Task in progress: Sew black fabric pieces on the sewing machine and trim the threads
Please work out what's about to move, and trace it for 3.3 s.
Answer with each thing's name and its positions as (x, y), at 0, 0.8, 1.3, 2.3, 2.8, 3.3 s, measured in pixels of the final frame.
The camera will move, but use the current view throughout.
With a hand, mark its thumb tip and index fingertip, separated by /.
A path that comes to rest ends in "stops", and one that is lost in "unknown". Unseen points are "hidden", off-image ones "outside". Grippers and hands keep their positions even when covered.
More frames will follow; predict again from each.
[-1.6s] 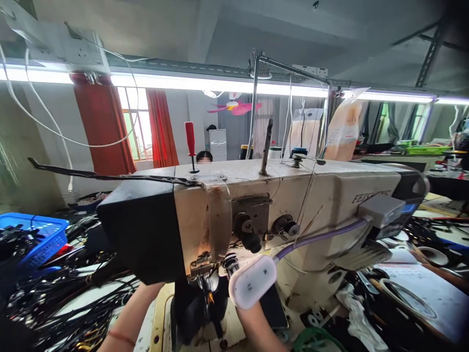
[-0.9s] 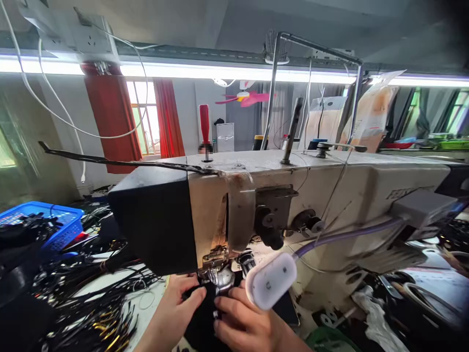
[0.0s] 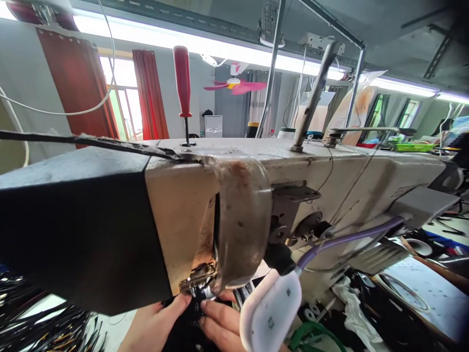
black fabric piece: (188, 332) (193, 331) (192, 330) (193, 330) (198, 324) (192, 323)
left hand: (191, 289)/(192, 298) (190, 291)/(188, 293) (186, 290)/(185, 297) (193, 287)/(194, 279) (194, 290)/(187, 266) (192, 287)/(191, 272)
right hand: (213, 329)/(200, 319) (209, 341)/(207, 316) (204, 349)/(211, 350) (214, 333)/(220, 337) (220, 323)/(228, 341) (218, 328)/(216, 336)

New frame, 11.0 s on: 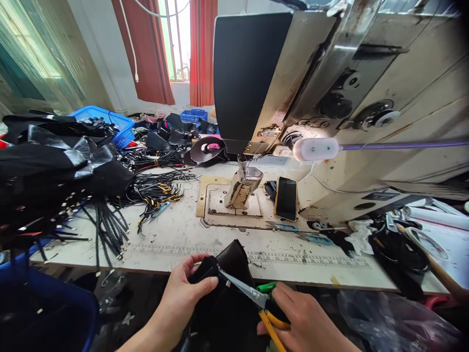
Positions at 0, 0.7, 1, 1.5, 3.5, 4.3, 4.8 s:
black fabric piece: (225, 298) (229, 303) (226, 304) (224, 308) (236, 296) (238, 288) (236, 288)
scissors with green and yellow handles: (262, 301) (269, 321) (270, 317) (269, 315) (285, 286) (258, 267) (251, 275)
left hand: (223, 277)/(211, 260) (224, 305)/(218, 289) (225, 304)/(219, 288) (224, 300)/(217, 283) (222, 280)/(216, 275) (238, 285)/(239, 279) (242, 285)/(239, 284)
right hand: (258, 324)/(272, 314) (274, 342)/(276, 312) (279, 331)/(282, 308) (283, 324)/(279, 307) (282, 306)/(275, 295) (244, 276)/(249, 269) (244, 286)/(248, 280)

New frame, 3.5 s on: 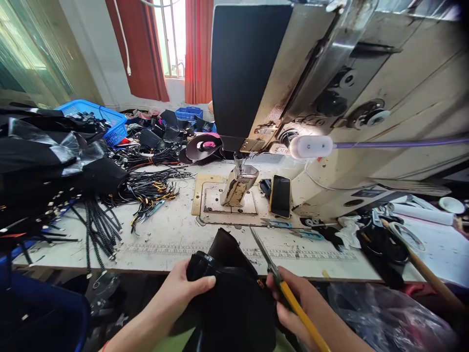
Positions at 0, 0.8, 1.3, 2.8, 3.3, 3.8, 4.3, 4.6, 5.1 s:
black fabric piece: (233, 293) (235, 285) (233, 285) (235, 288) (245, 296) stops
scissors with green and yellow handles: (280, 282) (255, 264) (248, 272) (261, 263) (289, 292) (287, 285) (286, 285) (292, 292) (262, 276)
left hand: (219, 278)/(213, 273) (235, 282)/(236, 276) (239, 282)/(236, 281) (239, 275)/(235, 275) (237, 275)/(235, 281) (239, 277)/(240, 280) (239, 276)/(236, 281) (242, 280)/(237, 284) (245, 278)/(241, 271)
right hand: (277, 301)/(271, 290) (240, 273)/(246, 266) (241, 283)/(244, 277) (242, 269)/(248, 266) (296, 297)/(302, 294) (306, 277)/(305, 284) (307, 277)/(305, 286) (286, 292)/(288, 290) (255, 289)/(259, 282)

